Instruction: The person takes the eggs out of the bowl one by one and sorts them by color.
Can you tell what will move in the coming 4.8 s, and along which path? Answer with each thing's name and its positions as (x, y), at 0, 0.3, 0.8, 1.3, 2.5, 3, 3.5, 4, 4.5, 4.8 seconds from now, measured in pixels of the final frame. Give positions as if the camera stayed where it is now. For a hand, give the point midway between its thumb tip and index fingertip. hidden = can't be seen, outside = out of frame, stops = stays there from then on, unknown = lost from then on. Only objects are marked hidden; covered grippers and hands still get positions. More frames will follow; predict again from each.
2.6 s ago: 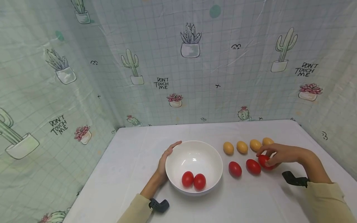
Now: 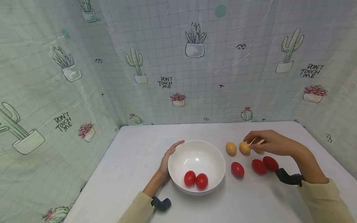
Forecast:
red egg: (190, 178) (190, 178) (190, 178) (190, 178) (190, 178) (187, 178) (186, 177) (185, 174) (186, 169) (188, 162)
right hand: (246, 147) (232, 143) (209, 141) (192, 151) (185, 176) (183, 177) (184, 179) (183, 177) (183, 171) (185, 165)

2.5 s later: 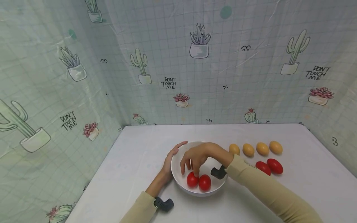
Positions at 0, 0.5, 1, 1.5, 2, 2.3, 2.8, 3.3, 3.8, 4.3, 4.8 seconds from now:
red egg: (192, 180) (190, 179) (189, 178) (188, 174) (189, 170) (191, 163) (199, 154) (210, 151) (223, 149) (242, 148) (262, 151)
right hand: (188, 177) (186, 177) (187, 180) (186, 177) (186, 172) (188, 166) (196, 156) (205, 152) (219, 151) (239, 150) (259, 151)

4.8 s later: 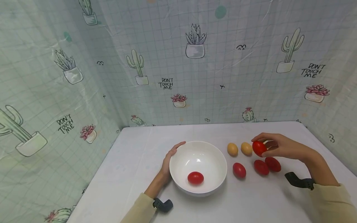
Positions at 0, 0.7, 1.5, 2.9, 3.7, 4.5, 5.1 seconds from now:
red egg: (259, 149) (284, 156) (286, 163) stops
right hand: (256, 150) (281, 155) (284, 162) (286, 155) (276, 146) (264, 147) (263, 148)

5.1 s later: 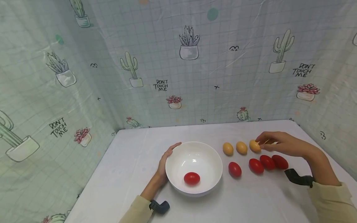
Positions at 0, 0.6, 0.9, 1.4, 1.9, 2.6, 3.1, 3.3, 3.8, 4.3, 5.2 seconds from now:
right hand: (257, 147) (257, 147) (257, 147) (253, 147) (244, 149) (236, 151) (221, 151) (216, 151) (205, 151) (190, 160) (187, 183)

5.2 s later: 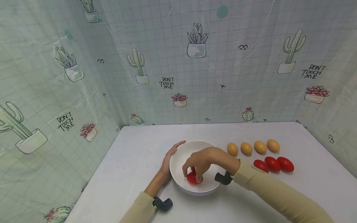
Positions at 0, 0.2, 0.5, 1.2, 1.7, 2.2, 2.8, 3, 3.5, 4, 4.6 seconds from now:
red egg: (195, 178) (196, 179) (196, 180) (195, 173) (204, 164) (212, 156) (227, 147) (231, 144) (243, 136) (265, 130) (291, 137)
right hand: (191, 181) (191, 184) (192, 184) (192, 176) (200, 168) (208, 159) (223, 149) (226, 146) (239, 136) (261, 130) (286, 136)

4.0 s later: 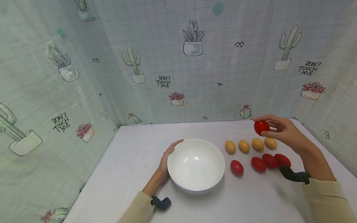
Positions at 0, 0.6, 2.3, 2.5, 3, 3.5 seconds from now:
red egg: (262, 128) (287, 135) hidden (298, 161) stops
right hand: (257, 128) (282, 134) unknown

